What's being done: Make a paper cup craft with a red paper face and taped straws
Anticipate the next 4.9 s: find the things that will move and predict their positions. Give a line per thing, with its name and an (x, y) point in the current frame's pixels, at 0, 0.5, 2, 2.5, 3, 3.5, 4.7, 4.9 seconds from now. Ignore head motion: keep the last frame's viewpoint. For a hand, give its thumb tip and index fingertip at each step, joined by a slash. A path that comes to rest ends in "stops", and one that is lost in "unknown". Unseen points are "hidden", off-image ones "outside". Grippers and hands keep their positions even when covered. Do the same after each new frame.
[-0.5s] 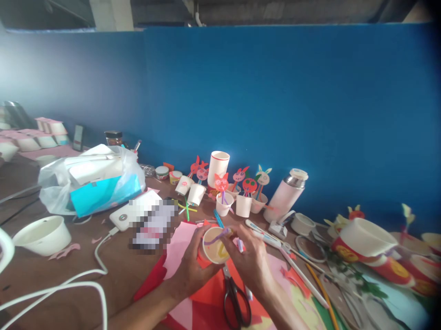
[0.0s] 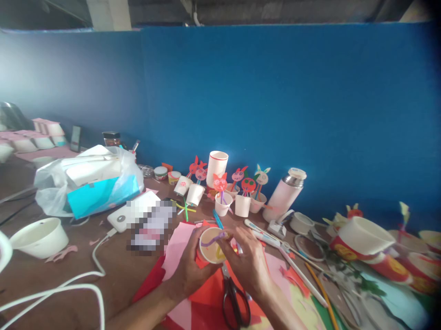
white paper cup with purple and yellow straws: (212, 247) (212, 246) (215, 253) (207, 255) (206, 251) (211, 243) (220, 258) (220, 259)
left hand: (221, 260)/(207, 226) (220, 258)/(208, 225) (201, 229)/(201, 233) (194, 229)/(195, 232) (194, 227)/(195, 229) (193, 226)/(193, 228) (206, 242)/(210, 244) (209, 246)/(210, 251)
right hand: (222, 238)/(220, 239) (220, 242)/(219, 243) (223, 235)/(224, 240) (214, 244)/(213, 245) (214, 244)/(212, 233) (225, 253)/(228, 252) (238, 259)/(234, 263) (239, 262)/(233, 263)

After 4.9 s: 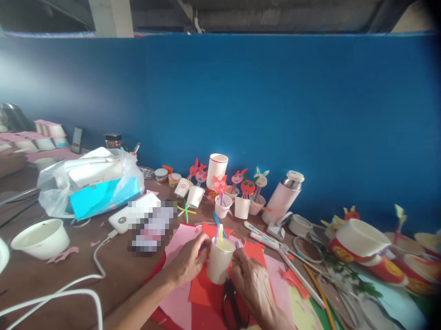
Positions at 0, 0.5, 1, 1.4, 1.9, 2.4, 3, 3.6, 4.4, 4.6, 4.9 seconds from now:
left hand: (209, 248)/(211, 252) (211, 247)/(214, 249) (211, 248)/(213, 252) (210, 251)/(213, 255) (211, 262)/(216, 261) (210, 264)/(214, 265) (208, 264)/(212, 265) (209, 264)/(216, 265) (207, 261)/(211, 259) stops
right hand: (239, 264)/(233, 265) (241, 265)/(233, 261) (236, 263)/(234, 269) (237, 261)/(234, 266) (238, 269)/(235, 273) (237, 268)/(236, 276) (236, 268)/(233, 270) (235, 270)/(234, 274) (233, 269)/(233, 274) (233, 270)/(232, 273) (233, 268)/(230, 266)

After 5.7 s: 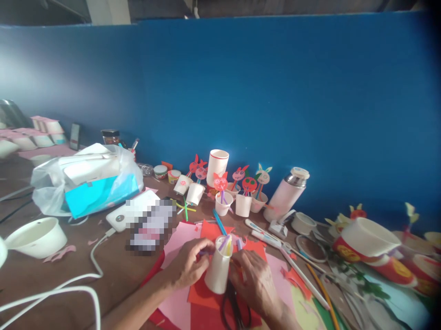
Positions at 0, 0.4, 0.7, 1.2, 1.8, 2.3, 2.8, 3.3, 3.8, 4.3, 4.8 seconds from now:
white paper cup with purple and yellow straws: (220, 265) (220, 262) (218, 263) (220, 259) (221, 263) (223, 264) (223, 265) (224, 269) (224, 268) (225, 270) (224, 278)
left hand: (206, 257)/(214, 255) (213, 263)/(214, 249) (217, 266)/(213, 233) (218, 277)/(220, 237) (221, 284)/(223, 239) (217, 261)/(216, 233) (216, 248)/(213, 247) (218, 250)/(214, 249) (221, 262)/(218, 227) (222, 263)/(218, 231) (222, 261)/(224, 243)
right hand: (236, 264)/(233, 266) (236, 263)/(232, 263) (235, 263)/(231, 264) (235, 257)/(230, 252) (227, 259)/(225, 259) (233, 250)/(230, 253) (233, 249)/(231, 251) (233, 248)/(233, 257) (233, 248)/(231, 253) stops

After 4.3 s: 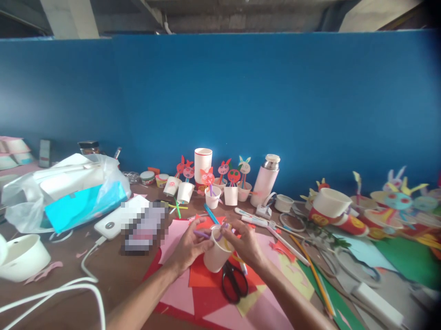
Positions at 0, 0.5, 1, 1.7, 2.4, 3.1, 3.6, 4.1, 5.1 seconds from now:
white paper cup with purple and yellow straws: (218, 249) (219, 256) (217, 242) (204, 221) (216, 226) (213, 232) (205, 227) (209, 229) (238, 208)
left hand: (215, 242)/(209, 218) (214, 241)/(216, 228) (204, 229)/(203, 229) (191, 218)/(187, 220) (206, 228)/(209, 218) (215, 240)/(217, 230) (205, 229)/(211, 222) (210, 233)/(213, 226) (203, 227)/(206, 231)
right hand: (223, 228)/(223, 233) (223, 227)/(223, 236) (237, 216)/(233, 210) (232, 221)/(234, 216) (215, 236)/(217, 224) (210, 245)/(215, 230) (218, 241)/(217, 232) (234, 226)/(235, 213) (240, 210)/(247, 192)

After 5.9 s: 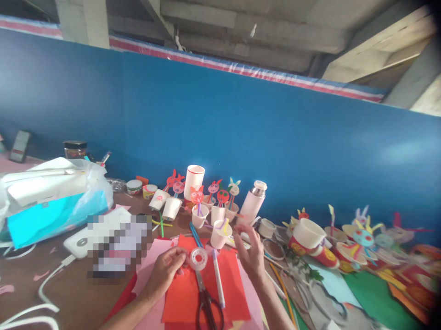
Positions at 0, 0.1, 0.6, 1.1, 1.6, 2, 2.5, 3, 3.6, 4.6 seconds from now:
red paper face cutout: (182, 266) (182, 266) (182, 266) (182, 266) (177, 267) (178, 270) (177, 270) (177, 263) (177, 255) (181, 252)
left hand: (186, 253)/(187, 261) (182, 248)/(183, 257) (167, 235)/(165, 252) (167, 232)/(161, 250) (163, 234)/(157, 252) (170, 241)/(163, 256) (169, 240)/(163, 256) (172, 240)/(169, 259) (175, 244)/(173, 257) (178, 253)/(173, 263)
right hand: (237, 235)/(236, 228) (227, 251)/(224, 249) outside outside (176, 274)/(179, 259) (173, 277)/(177, 263) (175, 274)/(177, 261) (189, 254)/(184, 260) (188, 258)/(183, 254) (191, 250)/(192, 262)

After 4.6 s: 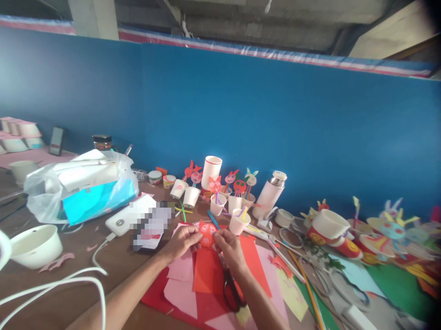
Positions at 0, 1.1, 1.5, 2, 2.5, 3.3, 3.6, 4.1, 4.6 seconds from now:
red paper face cutout: (206, 234) (206, 235) (203, 236) (194, 234) (189, 232) (180, 217) (174, 217) (186, 229) (188, 230)
black-handled scissors: (231, 287) (231, 287) (231, 287) (231, 287) (232, 278) (283, 281) (286, 278) (299, 289) (299, 289)
left hand: (203, 235)/(199, 243) (204, 234)/(199, 243) (204, 231)/(202, 235) (201, 231)/(196, 233) (194, 224)/(190, 223) (185, 214)/(184, 210) (179, 210)/(179, 207) (192, 220)/(193, 219) (195, 223)/(195, 225)
right hand: (215, 233)/(216, 243) (215, 231)/(215, 239) (210, 235)/(209, 243) (230, 260)/(233, 263) (238, 282)/(231, 280) (297, 288)/(287, 284) (287, 277)/(279, 271) (219, 297)/(223, 291) (223, 278)/(222, 282)

